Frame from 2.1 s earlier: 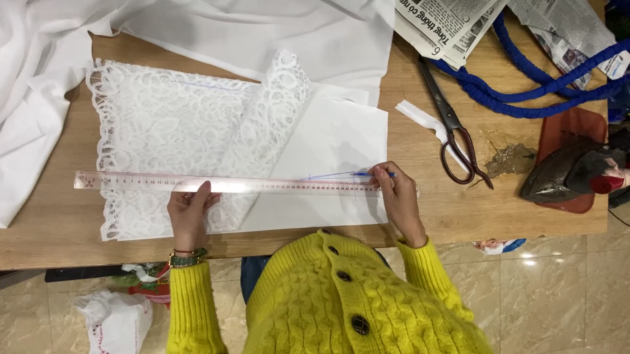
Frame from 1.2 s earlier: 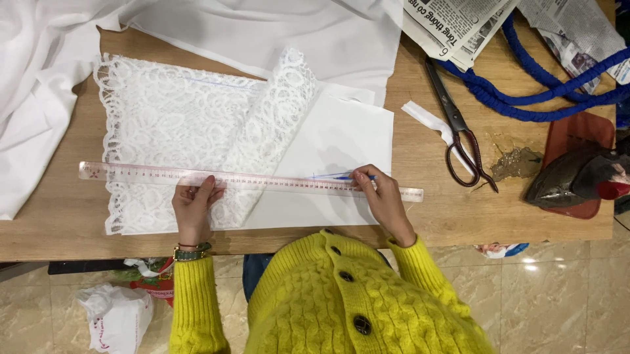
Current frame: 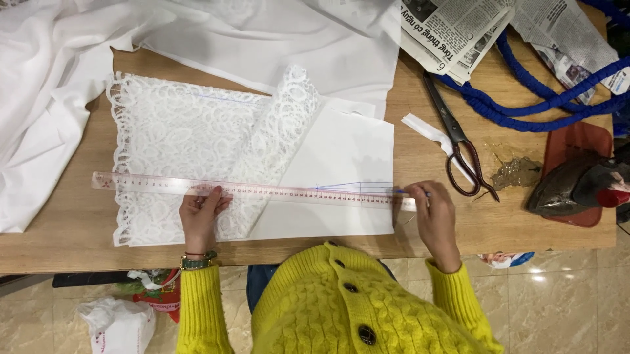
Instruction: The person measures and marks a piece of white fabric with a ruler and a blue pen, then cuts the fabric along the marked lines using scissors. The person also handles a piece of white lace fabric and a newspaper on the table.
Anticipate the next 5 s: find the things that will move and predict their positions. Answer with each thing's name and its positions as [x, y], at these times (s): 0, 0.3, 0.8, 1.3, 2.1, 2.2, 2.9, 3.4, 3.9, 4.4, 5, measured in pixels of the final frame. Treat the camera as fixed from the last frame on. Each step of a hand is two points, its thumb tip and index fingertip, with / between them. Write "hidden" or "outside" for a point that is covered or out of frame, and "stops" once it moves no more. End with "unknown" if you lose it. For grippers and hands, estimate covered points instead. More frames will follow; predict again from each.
clear ruler with red markings: [258, 192] [264, 194] [278, 221] [285, 193] [253, 221] [250, 219] [336, 230] [376, 254] [357, 252] [355, 239] [355, 239]
blue pen: [411, 192] [399, 193] [378, 200] [369, 217] [313, 260] hidden hidden hidden hidden hidden [403, 247]
white lace panel: [200, 153] [200, 153] [200, 153] [200, 153] [205, 164] [205, 163] [116, 144] [112, 140] stops
large loose white fabric: [143, 25] [143, 25] [143, 25] [143, 25] [143, 25] [143, 25] [143, 25] [159, 15] [166, 12] stops
left hand: [220, 187]/[214, 192] [216, 190]/[212, 191] [231, 223]/[227, 219] [243, 236]/[230, 224] [251, 181]/[235, 161] [243, 176]/[236, 163] [72, 165]/[44, 151] [333, 123]/[342, 102] [341, 168]/[344, 137] [351, 202]/[353, 174] [352, 199]/[353, 173]
right hand: [416, 185]/[407, 189] [395, 197]/[386, 189] [331, 226]/[325, 208] [327, 223]/[329, 204] [274, 252]/[285, 230] [270, 253]/[283, 233] [332, 272]/[347, 263] [361, 292]/[378, 285] [346, 278]/[361, 268] [360, 267]/[371, 261] [375, 217]/[395, 212]

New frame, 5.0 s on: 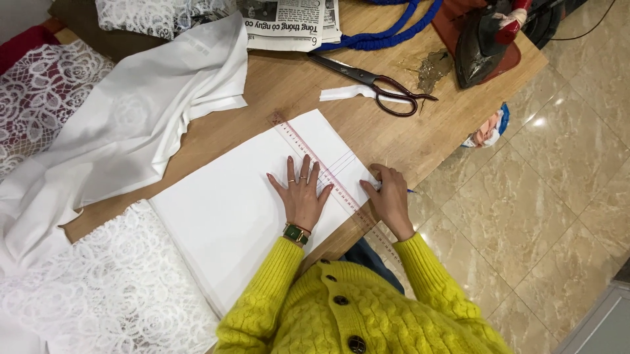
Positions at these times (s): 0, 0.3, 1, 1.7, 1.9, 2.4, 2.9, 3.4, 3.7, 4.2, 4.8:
clear ruler with red markings: [355, 209] [355, 209] [355, 209] [355, 209] [355, 209] [353, 211] [310, 240] [312, 250] stops
blue pen: [398, 188] [396, 185] [376, 167] [366, 174] [407, 195] [388, 248] [357, 276] [373, 227] [366, 173] [302, 239] [313, 188]
marked white fabric panel: [251, 206] [252, 204] [244, 208] [245, 211] [245, 212] [256, 214] [247, 219] [247, 219] [249, 214] [218, 227] [231, 224]
left hand: [332, 184]/[317, 164] [331, 183]/[316, 165] [324, 183]/[327, 182] [324, 183]/[328, 182] [324, 182]/[328, 182] [383, 215]/[385, 186] [309, 229]/[285, 202] [310, 231]/[284, 198] [308, 231]/[283, 202] [304, 233]/[277, 230] [283, 222]/[260, 219]
right hand: [360, 184]/[371, 168] [358, 185]/[366, 182] [400, 155]/[373, 164] [355, 174]/[352, 177] [402, 189]/[397, 197] [370, 248]/[375, 233] [340, 280]/[342, 260] [358, 229]/[366, 210] [350, 173]/[363, 159] [277, 250]/[273, 245] [310, 183]/[307, 187]

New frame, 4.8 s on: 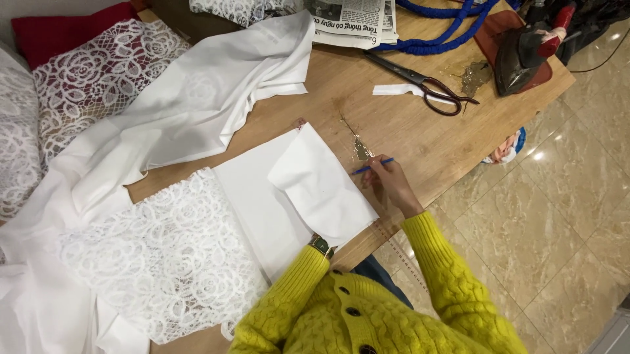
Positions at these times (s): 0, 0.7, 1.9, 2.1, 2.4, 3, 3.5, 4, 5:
clear ruler with red markings: [374, 218] [374, 218] [399, 199] [412, 187] [439, 169] [443, 158] [453, 154] [441, 145] [357, 196]
blue pen: [372, 166] [407, 248] [433, 238] [453, 232] [467, 216] [472, 213] [480, 211] [477, 196] [430, 139]
marked white fabric panel: [290, 194] [290, 194] [323, 193] [321, 191] [312, 193] [322, 186] [317, 186] [322, 189] [320, 194]
left hand: [343, 195]/[319, 192] [324, 202]/[293, 202] [453, 174]/[440, 144] [425, 182]/[417, 163] [411, 180]/[397, 172] [425, 167]/[415, 164] [377, 140]/[371, 132] [402, 157]/[397, 150] [343, 213]/[333, 204]
right hand: [371, 161]/[366, 165] [407, 249]/[398, 242] [422, 233]/[413, 234] [441, 227]/[431, 226] [456, 209]/[446, 209] [462, 205]/[452, 205] [469, 204]/[459, 203] [455, 197]/[457, 178] [415, 161]/[414, 141]

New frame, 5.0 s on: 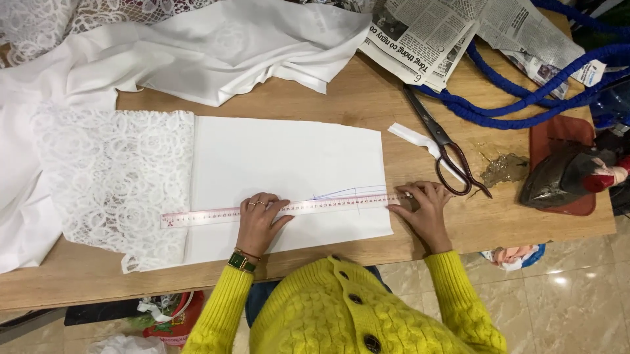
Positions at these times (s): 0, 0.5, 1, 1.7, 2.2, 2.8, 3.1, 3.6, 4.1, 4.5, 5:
blue pen: [413, 196] [414, 197] [406, 196] [414, 200] [413, 200] [413, 201] [411, 201] [399, 217] [415, 211] [417, 203] [417, 204]
left hand: [291, 216]/[287, 203] [290, 216]/[282, 203] [281, 220]/[272, 206] [280, 220]/[271, 207] [280, 220]/[271, 207] [282, 220]/[272, 207] [283, 220]/[272, 207] [290, 222]/[274, 205] [309, 241]/[300, 214] stops
right hand: [388, 208]/[398, 189] [392, 210]/[406, 193] [383, 207]/[398, 190] [388, 205]/[404, 189] [387, 206]/[404, 190] [388, 206]/[404, 191] [389, 206]/[404, 190] [376, 218]/[379, 200] [400, 207]/[401, 189] [413, 204]/[407, 187] [414, 207]/[406, 187]

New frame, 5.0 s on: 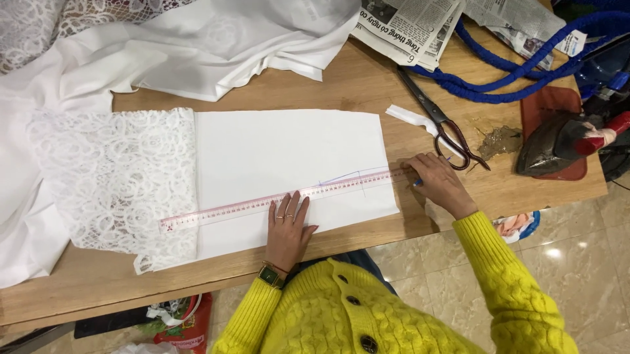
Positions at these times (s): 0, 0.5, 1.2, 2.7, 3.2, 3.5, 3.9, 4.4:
clear ruler with red markings: [300, 195] [299, 195] [304, 194] [314, 189] stops
blue pen: [418, 181] [411, 188] [399, 187] [352, 159] [358, 179] [361, 186] [358, 173] [359, 178]
marked white fabric panel: [285, 177] [285, 177] [285, 177] [303, 212] [307, 215] [305, 214] [303, 216] [306, 220]
left hand: [318, 226]/[308, 199] [319, 223]/[308, 199] [355, 192]/[328, 192] [367, 201]/[354, 209] [364, 217]/[351, 220] [373, 219]/[359, 219] [378, 232]/[362, 229] [349, 196]/[334, 187]
right hand: [416, 184]/[407, 166] [399, 191]/[392, 173] [388, 208]/[372, 183] [345, 169]/[335, 169] [365, 184]/[340, 186] [356, 182]/[337, 187] [354, 177]/[333, 182] [351, 186]/[339, 186]

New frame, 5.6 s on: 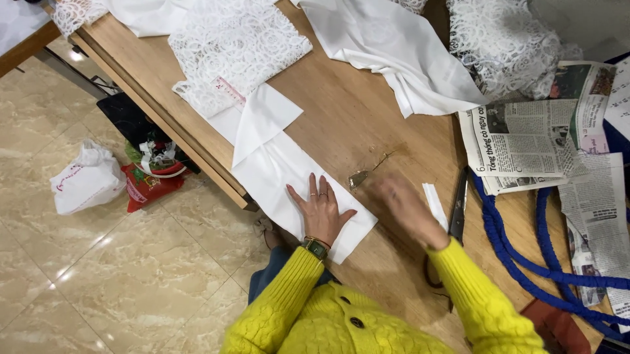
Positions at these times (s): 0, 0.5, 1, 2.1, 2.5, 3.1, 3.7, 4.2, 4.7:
blue pen: [386, 197] [399, 234] [392, 232] [366, 170] [399, 200] [333, 145] [403, 236] [337, 259] [330, 260]
marked white fabric panel: [289, 175] [289, 175] [289, 175] [289, 175] [289, 175] [289, 175] [289, 175] [287, 172] [287, 162]
left hand: [354, 211]/[328, 184] [352, 211]/[329, 183] [363, 215]/[330, 184] [364, 216]/[330, 184] [363, 215]/[330, 183] [361, 218]/[329, 185] [337, 216]/[325, 194] [263, 206]/[270, 198] [268, 182]/[271, 181]
right hand: [373, 190]/[366, 185] [380, 247]/[369, 221] [376, 223]/[369, 215] [361, 166]/[358, 172] [393, 198]/[390, 202] [325, 144]/[326, 154] [384, 249]/[392, 232] [312, 259]/[322, 249] [311, 251]/[326, 235]

